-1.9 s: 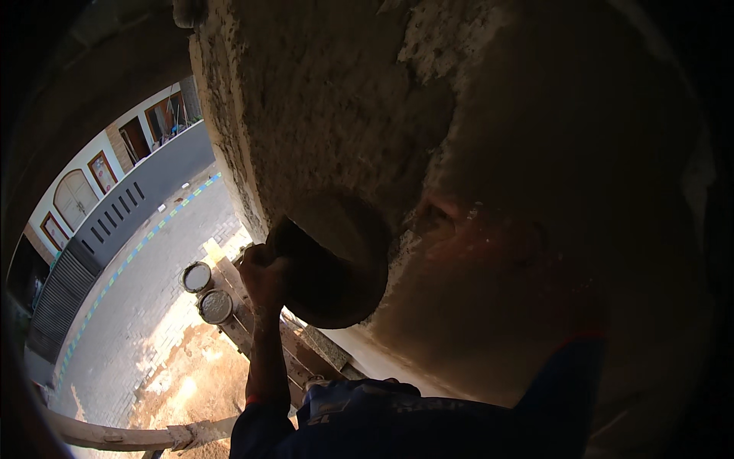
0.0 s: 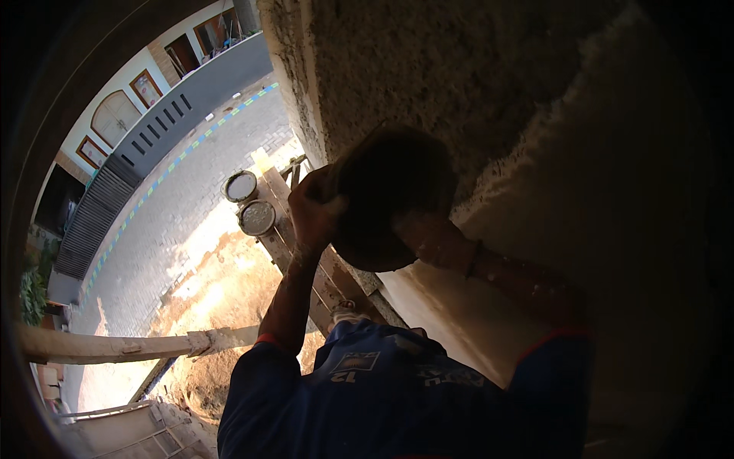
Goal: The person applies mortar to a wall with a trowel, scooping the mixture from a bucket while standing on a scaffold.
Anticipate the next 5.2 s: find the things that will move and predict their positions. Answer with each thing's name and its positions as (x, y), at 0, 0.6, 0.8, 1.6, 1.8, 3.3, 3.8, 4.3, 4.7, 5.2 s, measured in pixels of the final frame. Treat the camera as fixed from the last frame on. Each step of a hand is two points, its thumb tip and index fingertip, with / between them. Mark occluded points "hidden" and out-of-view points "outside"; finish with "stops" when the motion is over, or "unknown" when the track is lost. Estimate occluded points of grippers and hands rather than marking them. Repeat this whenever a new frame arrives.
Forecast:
mortar bucket: (392, 197) (406, 195) (414, 193) (426, 187) (430, 185) (425, 190) (394, 205) (410, 189) (386, 178) (379, 208)
trowel with wooden handle: (401, 218) (430, 210) (426, 215) hidden hidden (428, 217) (414, 239) (437, 214) (487, 135) (612, 8)
left hand: (341, 197)/(332, 172) (365, 189)/(354, 166) (373, 187)/(361, 163) (388, 194)/(379, 174) (393, 196)/(385, 185) (399, 185)/(399, 155) (417, 196)/(409, 187) (368, 172)/(359, 163) (341, 168)/(333, 161) (322, 207)/(315, 204)
right hand: (413, 232)/(410, 223) (445, 237)/(440, 225) (439, 232)/(429, 222) (418, 228)/(421, 226) (414, 244)/(419, 243) (443, 233)/(435, 226) (420, 259)/(413, 242) (475, 228)/(458, 225) (525, 186)/(517, 147) (638, 32)/(614, 15)

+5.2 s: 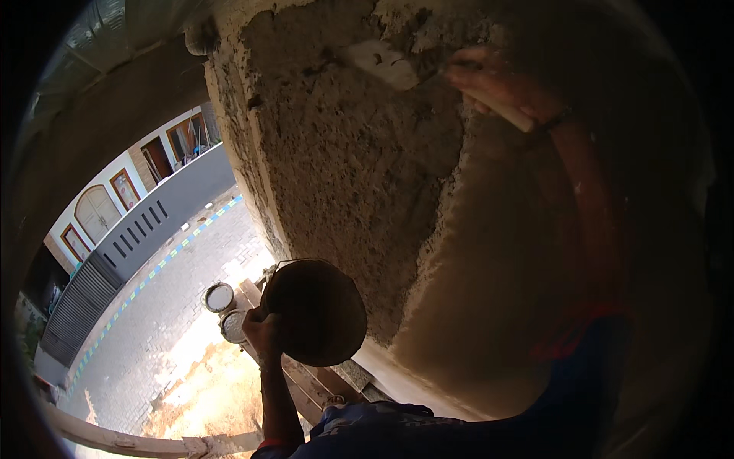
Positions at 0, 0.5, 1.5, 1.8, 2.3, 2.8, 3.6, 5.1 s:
mortar bucket: (313, 312) (340, 332) (330, 288) (313, 291) (318, 294) (319, 293) (330, 290) (320, 278)
trowel with wooden handle: (427, 76) (445, 289) (333, 299) (335, 291) (351, 287) (342, 283) (349, 287) (359, 267)
left hand: (266, 319)/(260, 317) (305, 336)/(298, 330) (297, 313)/(286, 304) (270, 299)/(260, 285) (277, 297)/(268, 282) (280, 297)/(269, 282) (292, 292)/(282, 277) (290, 294)/(281, 297)
right hand: (447, 84)/(437, 78) (480, 285)/(462, 278) (319, 328)/(321, 318) (349, 301)/(336, 290) (371, 291)/(357, 282) (364, 291)/(351, 285) (366, 304)/(354, 293) (377, 289)/(364, 272)

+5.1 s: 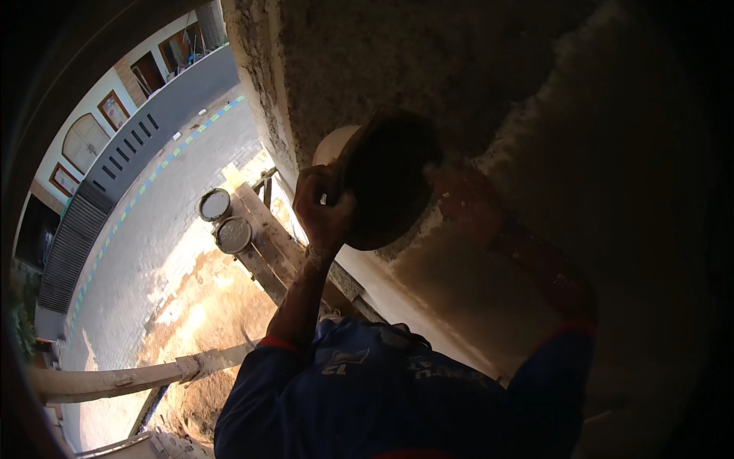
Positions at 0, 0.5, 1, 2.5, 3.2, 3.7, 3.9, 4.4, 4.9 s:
mortar bucket: (382, 178) (377, 175) (380, 180) (314, 215) (314, 237) (284, 280) (270, 320) (304, 367) (311, 417)
trowel with wooden handle: (424, 172) (405, 187) (405, 206) (456, 138) outside (481, 261) (439, 310) (417, 295) (396, 280)
left hand: (341, 193)/(331, 196) (340, 193)/(329, 193) (336, 188)/(330, 182) (279, 220)/(268, 218) (279, 249)/(275, 251) (271, 303)/(269, 305) (268, 339)/(269, 345) (321, 380)/(321, 383) (324, 432)/(334, 437)
right hand: (440, 201)/(431, 179) (415, 209)/(405, 195) (448, 202)/(424, 197) (501, 165)/(490, 134) outside (497, 256)/(496, 252) (451, 312)/(453, 309) (451, 304)/(456, 300) (406, 280)/(409, 275)

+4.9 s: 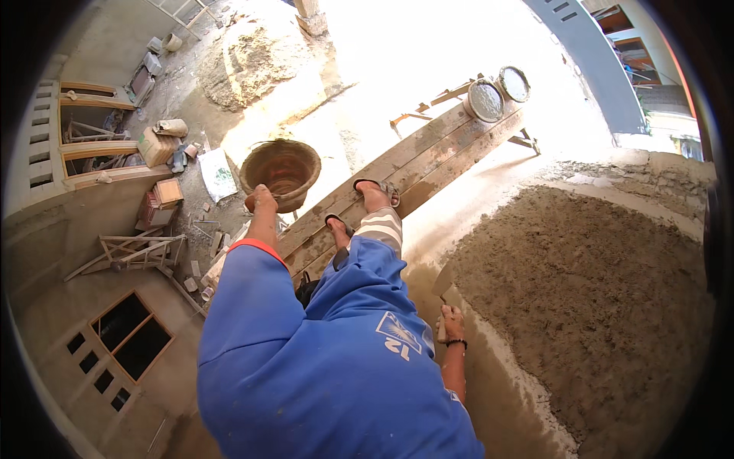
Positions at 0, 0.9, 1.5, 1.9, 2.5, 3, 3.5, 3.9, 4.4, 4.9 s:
trowel with wooden handle: (443, 294) (384, 327) (378, 309) (388, 317) (351, 319) (387, 301) (415, 286) (374, 297) (397, 290) (387, 281)
left hand: (261, 191)/(253, 201) (415, 182)/(414, 180) (423, 185)/(428, 176) (407, 173)/(414, 169) (375, 176)/(374, 173) (428, 157)/(425, 155) (461, 137)/(458, 133) (421, 148)/(415, 147) (449, 150)/(448, 145) (441, 130)/(434, 126)
right hand: (443, 306)/(444, 308) (369, 333)/(367, 333) (385, 321)/(379, 319) (373, 319)/(364, 319) (340, 324)/(330, 331) (362, 311)/(369, 312) (386, 298)/(395, 294) (357, 301)/(359, 298) (376, 295)/(378, 294) (377, 281)/(373, 287)

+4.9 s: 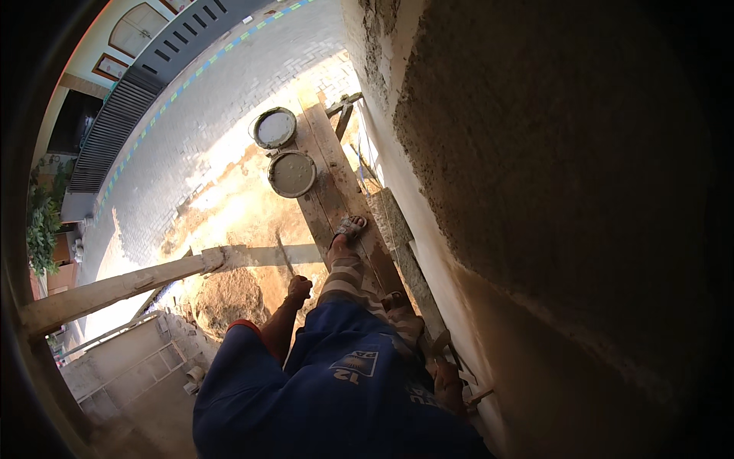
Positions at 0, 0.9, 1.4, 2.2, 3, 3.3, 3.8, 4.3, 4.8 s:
mortar bucket: (291, 173) (291, 173) (291, 173) (293, 172) (296, 179) (301, 209) (293, 254) (311, 277) (328, 285)
trowel with wooden handle: (442, 349) (380, 249) (326, 173) (318, 182) (453, 322) (420, 342) (454, 362) (459, 392) (455, 397)
left hand: (311, 282)/(308, 280) (291, 238)/(284, 238) (270, 194)/(263, 198) (271, 176)/(271, 178) (294, 188)/(290, 193) (282, 204)/(284, 211) (267, 239)/(273, 246) (265, 261)/(272, 270) (303, 272)/(309, 272)
right hand: (436, 361)/(440, 363) (382, 261)/(383, 261) (322, 183)/(326, 184) (316, 193)/(319, 190) (444, 337)/(447, 337) (434, 361)/(435, 351) (443, 367)/(440, 370) (456, 393)/(448, 397) (452, 401)/(451, 407)

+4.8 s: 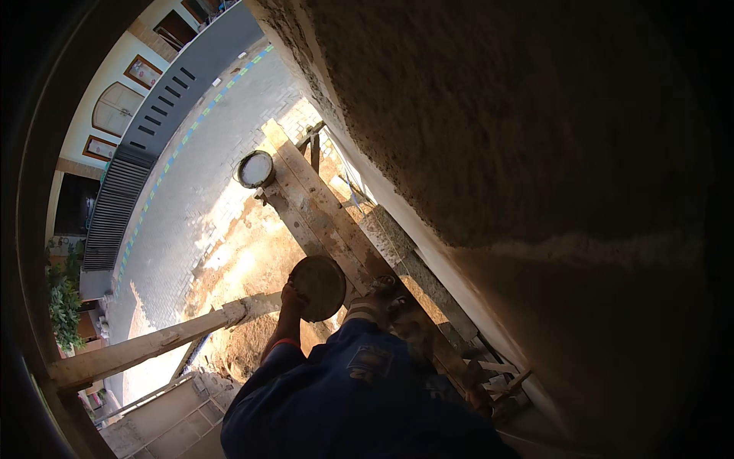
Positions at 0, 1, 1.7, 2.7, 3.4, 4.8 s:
mortar bucket: (317, 288) (361, 309) (382, 311) (379, 286) stops
trowel with wooden handle: (473, 379) (514, 390) hidden (490, 387) (432, 314) (393, 293)
left hand: (292, 281)/(298, 280) (351, 306)/(345, 297) (379, 308)/(381, 309) (378, 290)/(371, 289) (371, 334)/(362, 334) (411, 337)/(411, 335)
right hand: (469, 383)/(471, 390) (503, 398)/(510, 386) (466, 392)/(472, 385) (488, 401)/(491, 401) (442, 326)/(444, 321) (405, 300)/(408, 294)

